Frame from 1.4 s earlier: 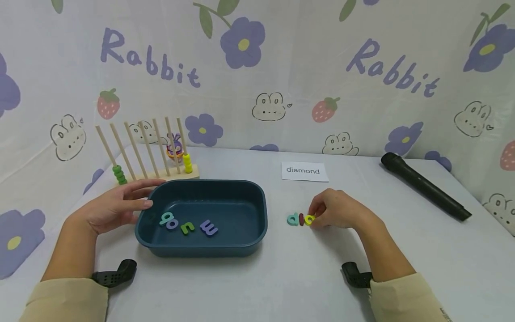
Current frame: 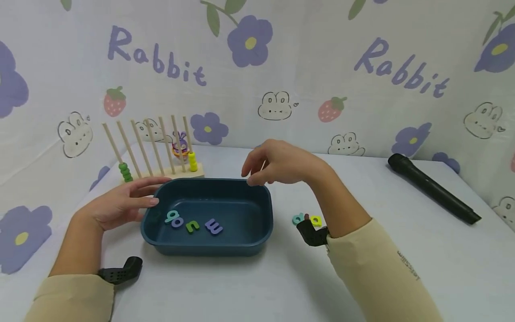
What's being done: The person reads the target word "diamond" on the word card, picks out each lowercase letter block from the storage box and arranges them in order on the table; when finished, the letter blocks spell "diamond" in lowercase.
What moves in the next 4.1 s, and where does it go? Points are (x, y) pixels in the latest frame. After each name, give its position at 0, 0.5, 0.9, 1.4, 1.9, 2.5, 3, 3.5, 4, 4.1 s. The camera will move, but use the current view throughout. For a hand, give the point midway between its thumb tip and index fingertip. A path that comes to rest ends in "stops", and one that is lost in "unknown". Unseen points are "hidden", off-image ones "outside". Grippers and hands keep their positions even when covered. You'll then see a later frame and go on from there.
purple letter m block: (213, 227) (213, 227) (213, 227) (213, 227) (213, 227) (211, 221) (212, 216) (199, 212) (201, 189) (203, 183)
right hand: (253, 178) (228, 191) (216, 199) (216, 205) (217, 219) (218, 219) (222, 217) (210, 211) (209, 195) (211, 191)

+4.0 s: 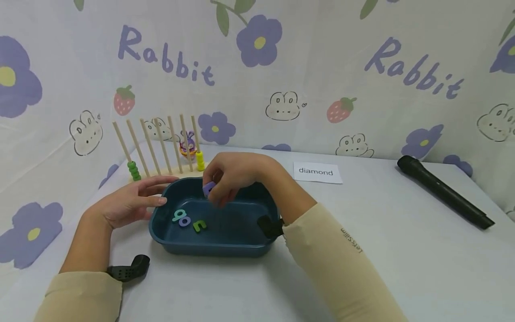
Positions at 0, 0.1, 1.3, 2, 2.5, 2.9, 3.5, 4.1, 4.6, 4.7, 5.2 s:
purple letter m block: (209, 189) (211, 183) (257, 175) (282, 182) (301, 185) (315, 187) (332, 187) (338, 206) (341, 213) (342, 217) (342, 223)
right hand: (217, 195) (219, 191) (257, 179) (280, 184) (297, 180) (313, 182) (326, 186) (331, 204) (336, 211) (337, 213) (337, 220)

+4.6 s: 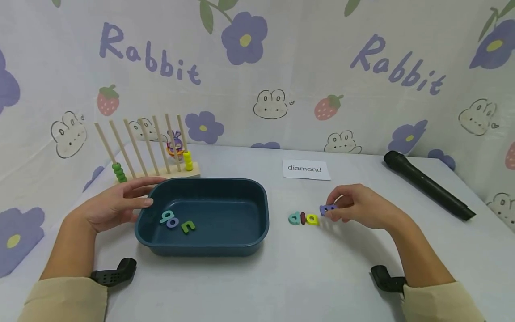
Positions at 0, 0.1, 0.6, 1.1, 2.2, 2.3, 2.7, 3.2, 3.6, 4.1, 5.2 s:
purple letter m block: (328, 209) (329, 213) (330, 220) stops
right hand: (325, 208) (325, 210) (326, 216) (323, 216) (321, 209) (320, 205) (312, 187) (285, 175) (258, 172) (222, 172) (193, 190)

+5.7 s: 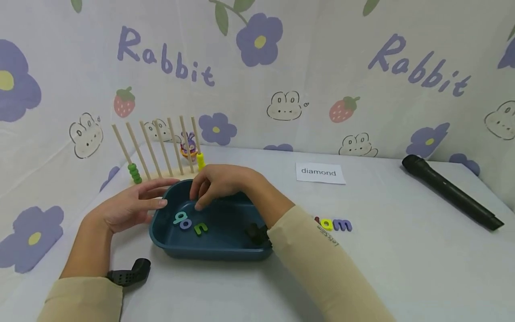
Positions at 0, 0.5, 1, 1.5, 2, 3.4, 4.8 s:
purple letter o block: (185, 224) (185, 224) (185, 224) (186, 224) (195, 224) (196, 194) (241, 180)
right hand: (205, 201) (203, 215) (198, 220) (197, 222) (204, 221) (207, 193) (248, 180)

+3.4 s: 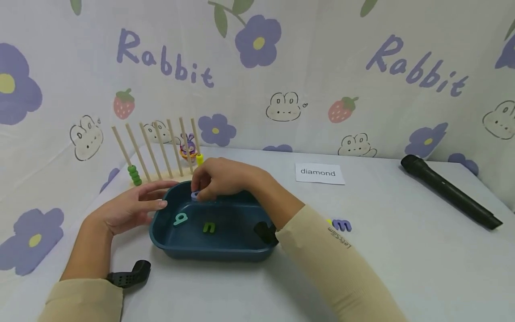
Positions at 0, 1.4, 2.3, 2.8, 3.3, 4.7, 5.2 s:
purple letter o block: (196, 195) (241, 181) (280, 185) (314, 198) (343, 206) (359, 225) (359, 225)
right hand: (206, 193) (247, 181) (283, 186) (314, 198) (339, 205) (353, 221) (352, 221)

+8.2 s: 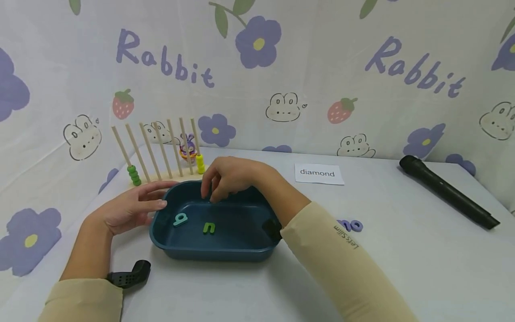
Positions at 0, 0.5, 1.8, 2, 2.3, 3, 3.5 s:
green letter n block: (209, 228) (209, 228) (207, 225) (207, 217) (210, 206) (203, 191) (212, 182)
right hand: (217, 196) (216, 205) (219, 218) (219, 213) (221, 203) (215, 190) (222, 182)

